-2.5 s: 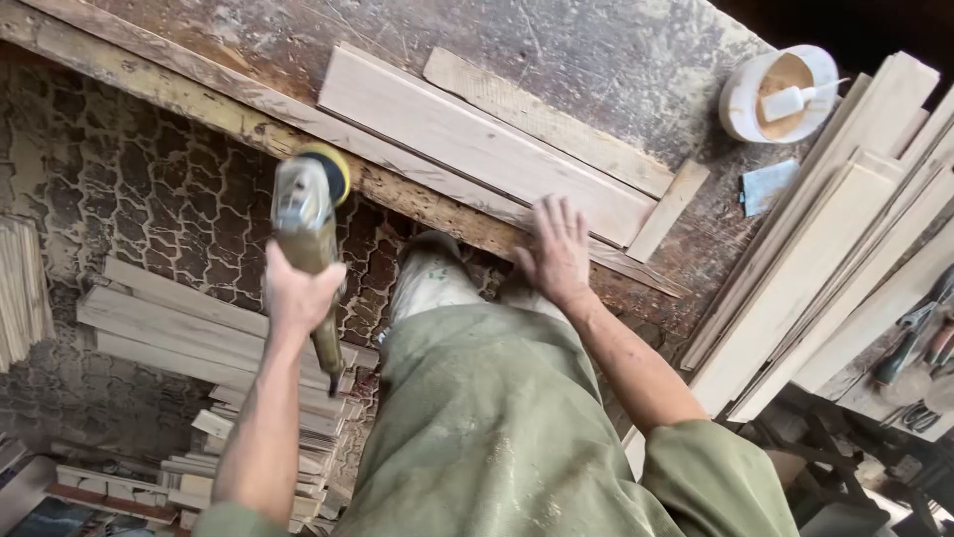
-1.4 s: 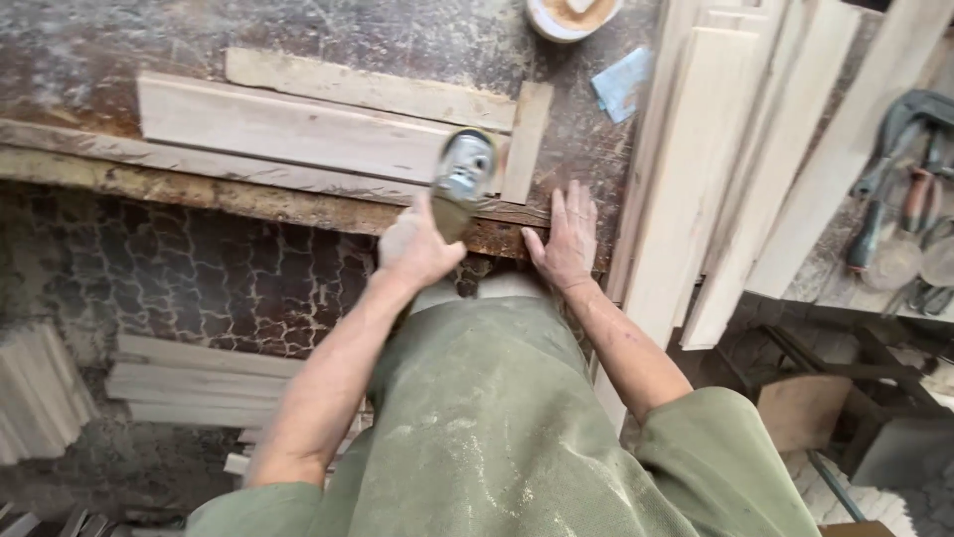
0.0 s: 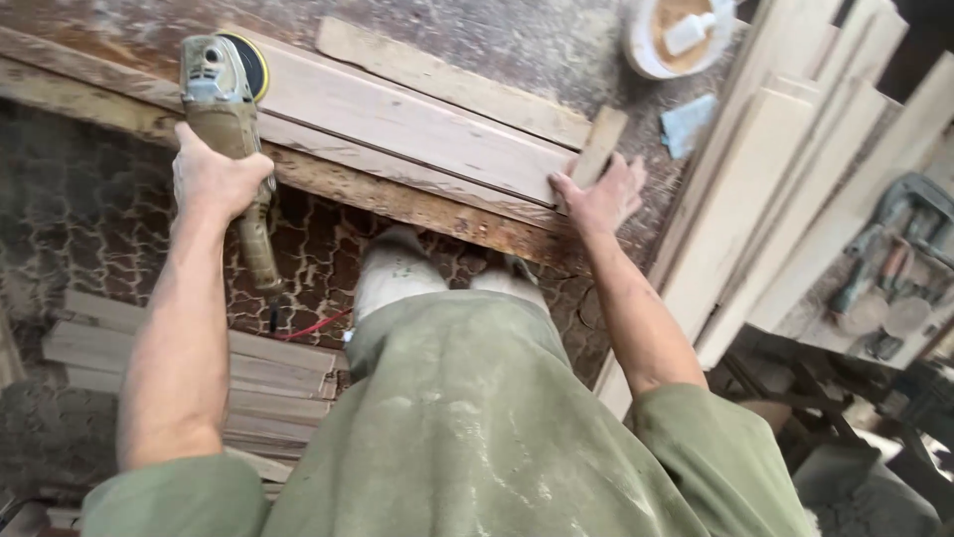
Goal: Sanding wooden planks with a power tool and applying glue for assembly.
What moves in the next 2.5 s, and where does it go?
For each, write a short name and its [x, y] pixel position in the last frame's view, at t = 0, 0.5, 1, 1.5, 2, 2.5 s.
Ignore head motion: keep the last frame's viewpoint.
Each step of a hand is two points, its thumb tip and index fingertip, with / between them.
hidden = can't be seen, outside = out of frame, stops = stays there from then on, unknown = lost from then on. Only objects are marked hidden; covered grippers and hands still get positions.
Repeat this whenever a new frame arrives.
power sander with yellow disc: [228, 127] [498, 219] [230, 146] [495, 224] [213, 169] [477, 234]
left hand: [258, 163]/[199, 131] [480, 262]/[465, 218] [262, 181]/[206, 154] [475, 266]/[459, 230] [253, 206]/[198, 179] [457, 275]/[435, 232]
right hand: [553, 176]/[612, 150] [553, 165]/[613, 138] [550, 167]/[619, 128] [552, 161]/[617, 125] [555, 158]/[622, 123] [570, 155]/[617, 132]

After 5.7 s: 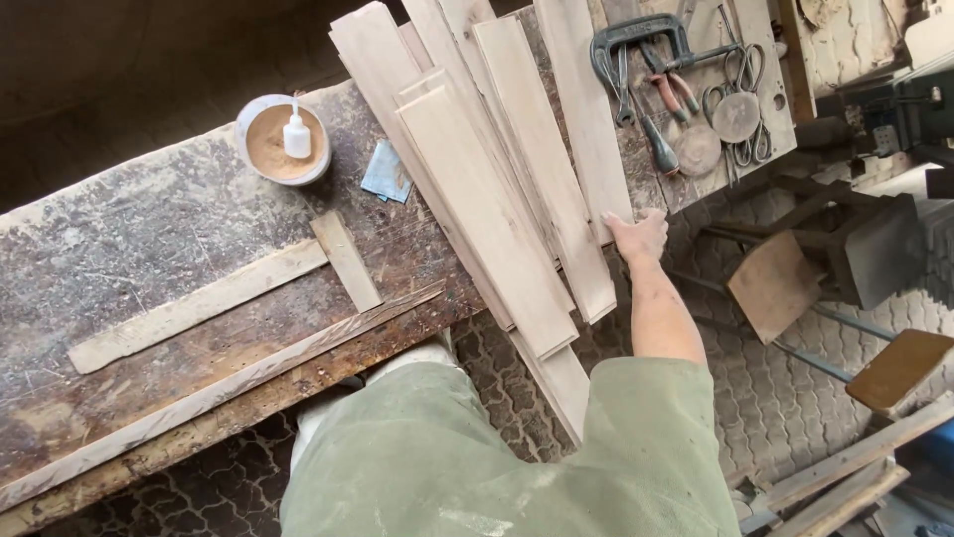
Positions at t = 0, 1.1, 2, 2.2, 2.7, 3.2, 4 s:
power sander with yellow disc: hidden outside outside outside outside outside [238, 381]
pale wooden plank: [581, 101] [571, 138] [105, 410] [70, 439] [73, 431] [85, 442] [85, 442]
right hand: [605, 216]/[642, 214] [599, 187]/[604, 197] [216, 365]/[244, 334] [187, 378]/[205, 349] [190, 404]/[169, 380] [329, 361]/[310, 334] [353, 357]/[343, 323]

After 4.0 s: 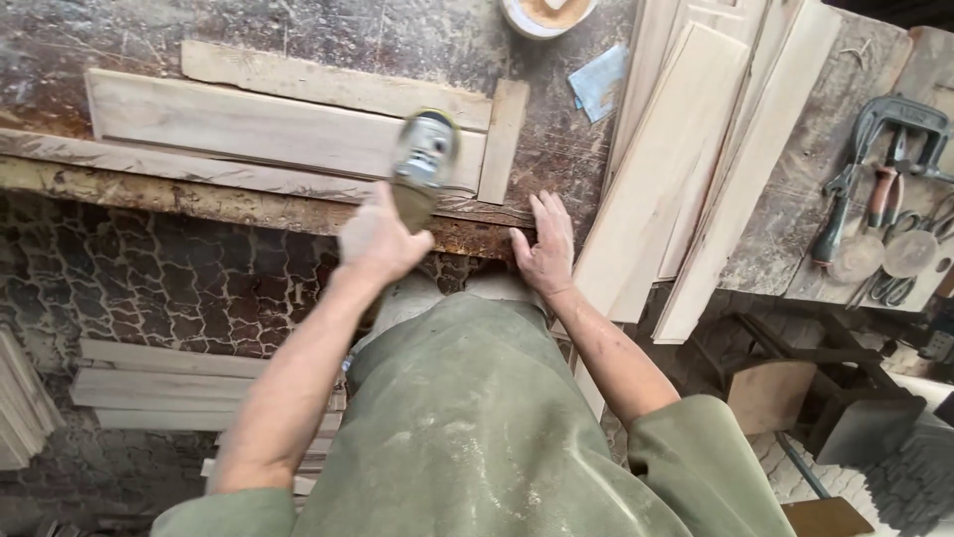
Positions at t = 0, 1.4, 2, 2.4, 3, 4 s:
power sander with yellow disc: [417, 179] [400, 213] [153, 192] [432, 226] [130, 210] [136, 231]
pale wooden plank: [286, 131] [286, 131] [286, 131] [286, 131] [286, 131] [257, 148]
left hand: [424, 237]/[388, 199] [393, 264]/[367, 219] [188, 228]/[139, 203] [418, 275]/[401, 237] [166, 238]/[118, 221] [163, 255]/[133, 240]
right hand: [510, 230]/[530, 194] [489, 155]/[538, 117] [473, 150]/[535, 97] [482, 147]/[544, 97] [485, 143]/[544, 85] [344, 143]/[333, 96]

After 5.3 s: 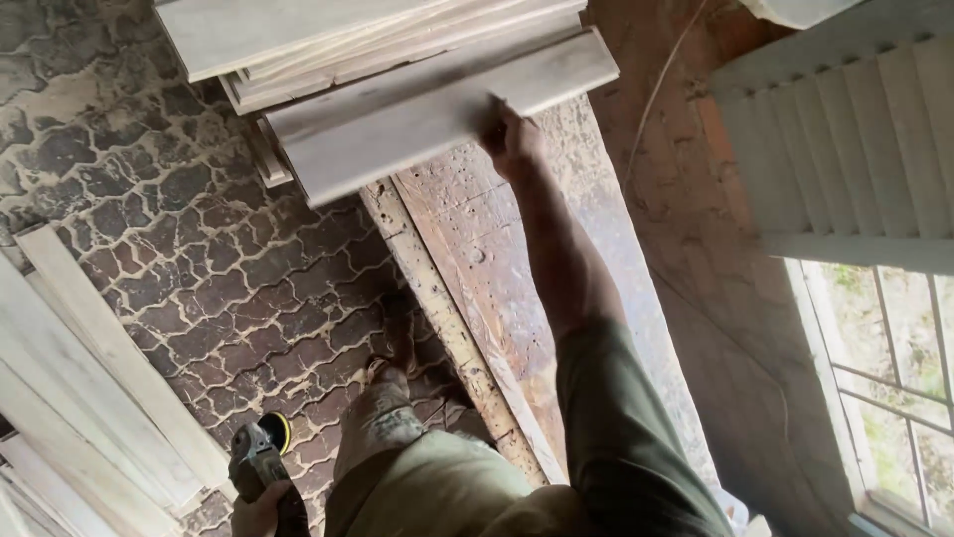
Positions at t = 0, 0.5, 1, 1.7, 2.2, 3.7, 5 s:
power sander with yellow disc: [265, 474] [289, 414] [315, 348] [310, 463] [353, 462] [442, 441] [477, 378]
shorter pale plank with knot: outside outside outside outside [609, 460] [582, 444] [582, 444]
right hand: [496, 107]/[485, 109] [523, 366]/[525, 355] outside outside [561, 478]/[584, 452] outside outside

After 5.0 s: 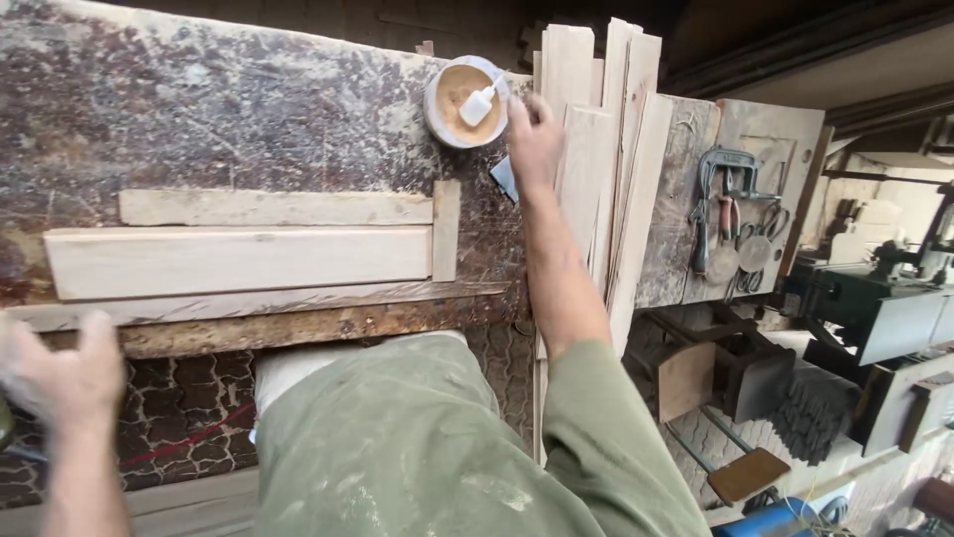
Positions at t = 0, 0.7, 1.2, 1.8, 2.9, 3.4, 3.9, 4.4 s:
small white glue bottle: [477, 106] [501, 123] [436, 311] [289, 293] [286, 271] [287, 272] [284, 276] [257, 298]
right hand: [509, 109]/[519, 103] [516, 110]/[522, 110] [521, 256]/[510, 249] [480, 135]/[486, 139] [497, 103]/[492, 108] [497, 99]/[497, 107] [397, 222]/[396, 221] [345, 246]/[339, 230]

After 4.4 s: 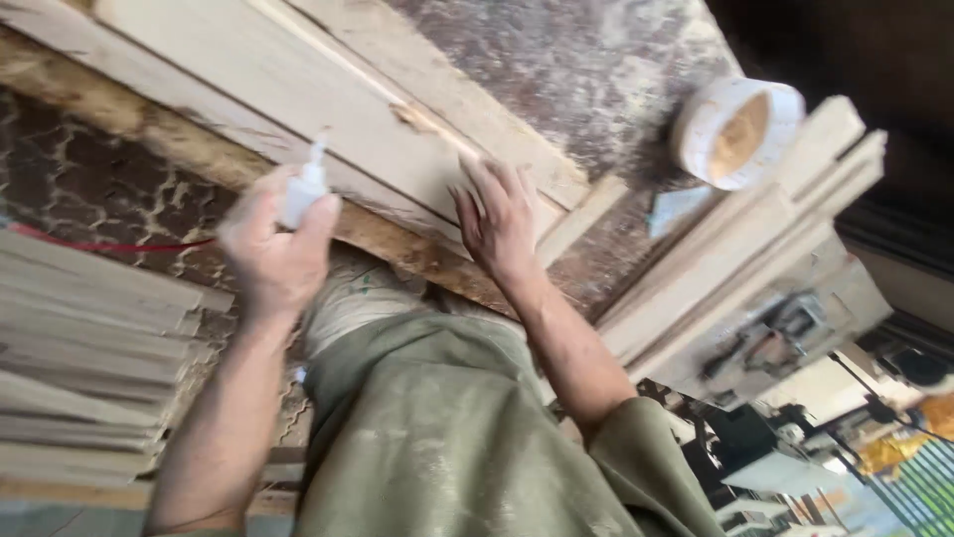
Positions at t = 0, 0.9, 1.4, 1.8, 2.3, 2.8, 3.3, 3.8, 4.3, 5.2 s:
small white glue bottle: [304, 194] [322, 180] [224, 100] [230, 75] [205, 67] [215, 52] [213, 55] [274, 90] [374, 176] [381, 179]
light blue sandpaper piece: [678, 210] [595, 219] [573, 183] [592, 206] [379, 148] [385, 132] [306, 95] [436, 161] [491, 198] [490, 199]
left hand: [325, 190]/[304, 178] [339, 174]/[330, 165] [237, 103]/[231, 104] [243, 66]/[237, 65] [226, 64]/[183, 32] [218, 40]/[222, 62] [233, 51]/[225, 35] [288, 100]/[280, 97] [387, 176]/[378, 189] [392, 176]/[385, 191]
right hand: [450, 183]/[457, 160] [587, 243]/[587, 234] [555, 210]/[582, 175] [565, 216]/[607, 186] [375, 171]/[370, 125] [384, 156]/[363, 115] [340, 138]/[312, 94] [443, 194]/[425, 158] [492, 229]/[484, 200] [490, 231]/[483, 202]

